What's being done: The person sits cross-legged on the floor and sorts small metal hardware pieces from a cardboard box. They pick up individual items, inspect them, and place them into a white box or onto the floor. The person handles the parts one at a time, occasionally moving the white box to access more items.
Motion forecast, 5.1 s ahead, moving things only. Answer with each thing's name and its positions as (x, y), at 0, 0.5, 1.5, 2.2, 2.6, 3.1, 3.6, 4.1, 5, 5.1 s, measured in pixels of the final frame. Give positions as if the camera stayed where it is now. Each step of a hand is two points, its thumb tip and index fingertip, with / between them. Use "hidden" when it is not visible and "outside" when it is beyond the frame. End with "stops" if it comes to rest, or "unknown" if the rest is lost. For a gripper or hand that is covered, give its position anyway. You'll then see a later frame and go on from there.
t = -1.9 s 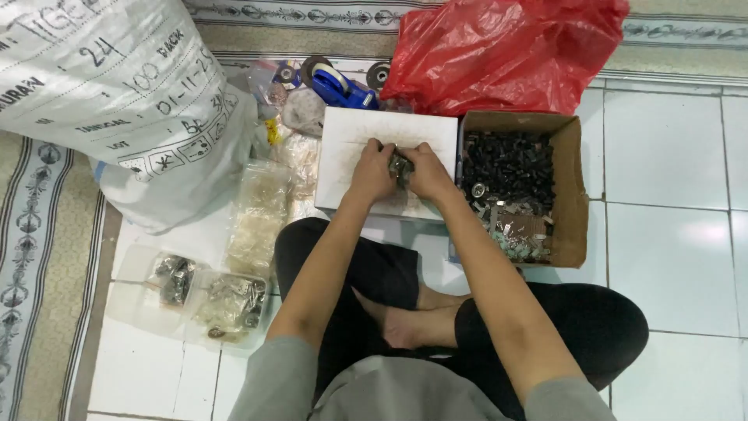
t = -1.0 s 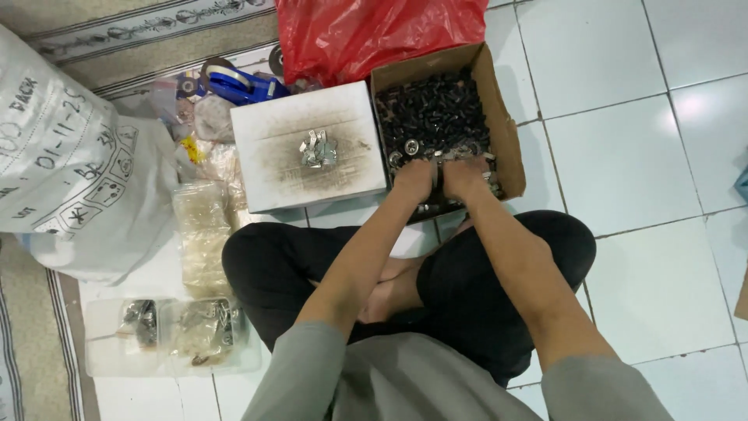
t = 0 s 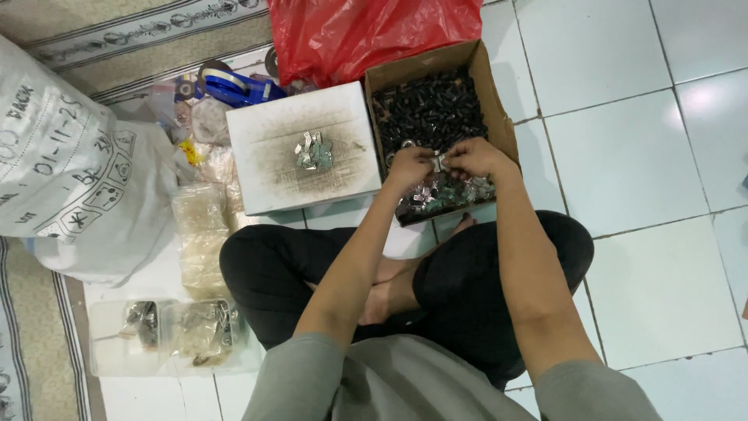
small clear plastic bag: hidden hidden hidden hidden (189, 193) (340, 241) (342, 255) (342, 270) (341, 267) (336, 265)
left hand: (430, 165)/(432, 153) (417, 147)/(417, 142) (224, 190)/(220, 185) (220, 172)/(216, 170) (193, 186)/(184, 182) (342, 232)/(343, 225) (352, 256)/(349, 251) (337, 273)/(340, 269) (337, 283)/(334, 286) (328, 276)/(323, 282)
right hand: (443, 162)/(445, 164) (431, 157)/(434, 154) (406, 181)/(410, 171) (382, 203)/(383, 192) (381, 202)/(379, 185) (337, 253)/(336, 243) (350, 268)/(344, 261) (346, 277)/(345, 272) (349, 263)/(351, 255) (343, 268)/(343, 261)

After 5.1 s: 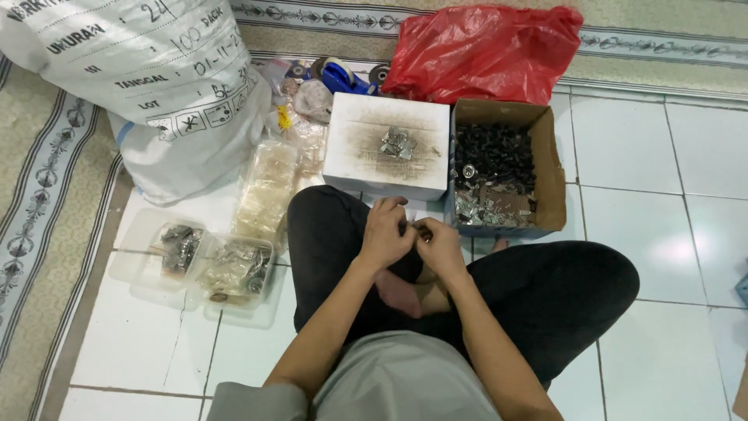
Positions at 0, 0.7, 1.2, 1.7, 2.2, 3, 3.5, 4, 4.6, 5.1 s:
small clear plastic bag: (411, 223) (413, 182) (397, 171) (369, 148) (371, 150) (384, 142) (383, 144) (385, 145) (383, 143) (375, 136)
pile of small silver metal clips: (397, 144) (397, 144) (397, 144) (399, 139) (396, 137) (405, 136) (395, 129) hidden hidden (401, 137)
left hand: (408, 225)/(402, 229) (424, 190)/(418, 164) (409, 179)/(402, 157) (384, 150)/(367, 135) (385, 151)/(371, 136) (395, 146)/(385, 126) (394, 146)/(384, 126) (396, 150)/(385, 130) (393, 146)/(383, 127) (387, 133)/(374, 117)
right hand: (411, 233)/(411, 227) (420, 174)/(421, 176) (406, 165)/(408, 166) (380, 149)/(409, 127) (399, 141)/(404, 139) (413, 132)/(411, 125) (404, 127)/(402, 123) (391, 131)/(391, 126) (393, 127)/(390, 121) (392, 167)/(414, 135)

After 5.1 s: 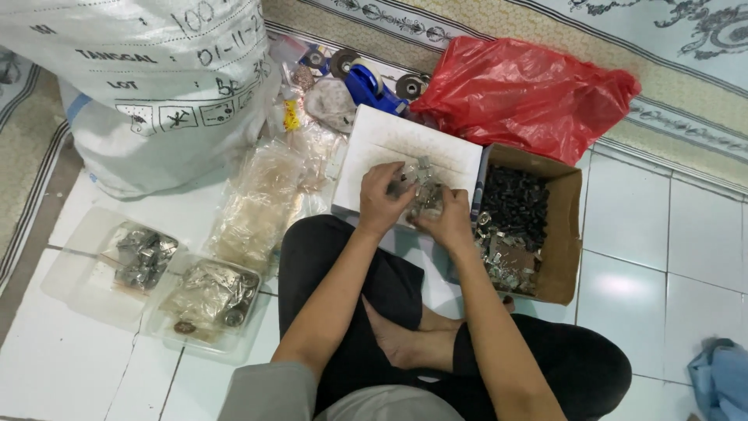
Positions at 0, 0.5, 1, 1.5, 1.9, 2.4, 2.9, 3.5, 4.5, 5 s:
small clear plastic bag: (401, 185) (401, 185) (402, 187) (400, 186) (395, 183) (388, 179) (394, 182) (398, 184) (386, 176) (389, 181)
left hand: (415, 184)/(404, 163) (414, 190)/(404, 166) (416, 192)/(406, 166) (413, 191)/(404, 164) (410, 184)/(398, 162) (402, 177)/(387, 157) (410, 184)/(398, 161) (412, 188)/(400, 162) (401, 177)/(385, 154) (406, 180)/(391, 157)
right hand: (411, 220)/(440, 186) (425, 199)/(430, 200) (439, 173)/(440, 168) (419, 179)/(419, 175) (435, 180)/(439, 171) (412, 178)/(412, 169) (430, 173)/(426, 168) (420, 176)/(413, 164) (405, 176)/(401, 167) (420, 200)/(418, 178)

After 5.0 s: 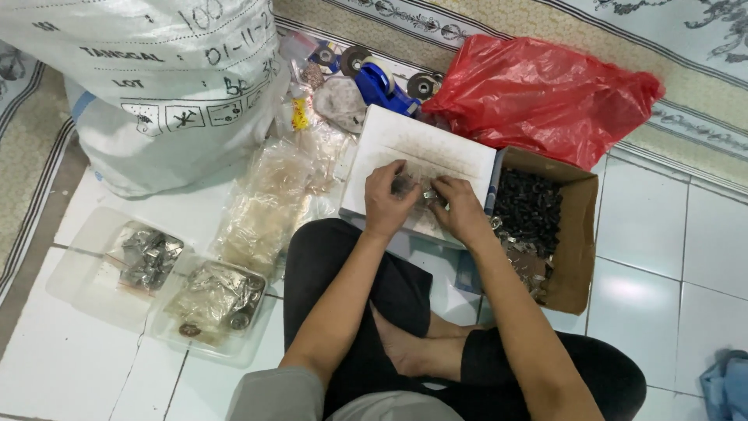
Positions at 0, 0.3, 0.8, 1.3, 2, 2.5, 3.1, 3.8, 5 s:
right hand: (432, 205)/(431, 183) (435, 201)/(430, 190) (449, 181)/(451, 170) (426, 174)/(427, 159) (433, 181)/(434, 172) (439, 208)/(446, 202) (463, 190)/(462, 188) (439, 180)/(438, 173) (437, 171)/(448, 160)

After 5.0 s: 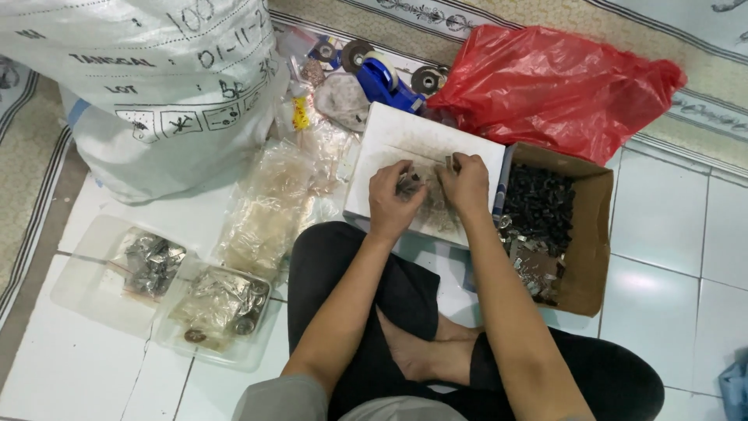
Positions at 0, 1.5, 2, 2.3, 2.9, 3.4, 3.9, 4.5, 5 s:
small clear plastic bag: (408, 184) (396, 182) (402, 181) (400, 182) (388, 179) (389, 178) (390, 178) (394, 177) (398, 179)
left hand: (426, 186)/(411, 162) (414, 177)/(397, 157) (421, 180)/(405, 160) (421, 181)/(404, 160) (407, 173)/(386, 158) (402, 173)/(384, 154) (406, 176)/(388, 156) (409, 177)/(392, 157) (412, 181)/(397, 159)
right hand: (442, 170)/(453, 158) (425, 193)/(430, 180) (440, 172)/(436, 172) (447, 156)/(444, 152) (394, 148)/(400, 136) (402, 130)/(397, 127) (453, 161)/(452, 151) (447, 183)/(447, 184) (524, 240)/(524, 241)

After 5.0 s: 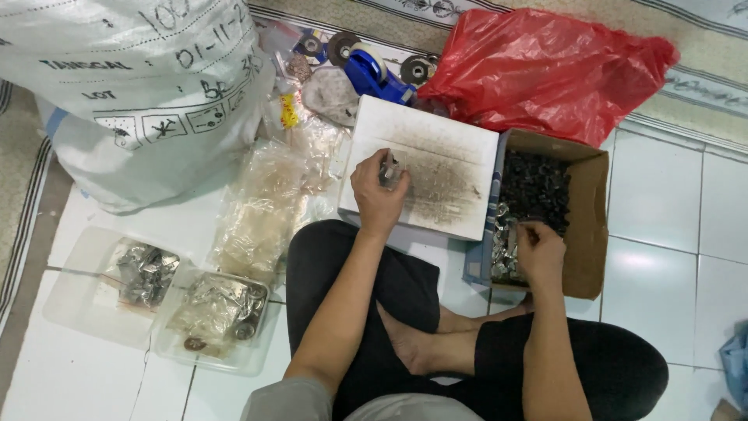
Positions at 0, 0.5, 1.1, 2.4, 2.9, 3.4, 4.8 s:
small clear plastic bag: (390, 173) (419, 210) (460, 262) (482, 337) (466, 299) (467, 291) (218, 279)
left hand: (405, 173)/(389, 152) (406, 186)/(418, 160) (455, 248)/(458, 244) (477, 316)/(478, 322) (452, 300)/(451, 301) (477, 302)/(462, 273) (214, 280)/(211, 272)
right hand: (521, 228)/(521, 229) (489, 236)/(489, 225) (472, 252)/(474, 248) (494, 325)/(492, 324) (468, 303)/(474, 292) (482, 290)/(489, 285) (279, 307)/(274, 287)

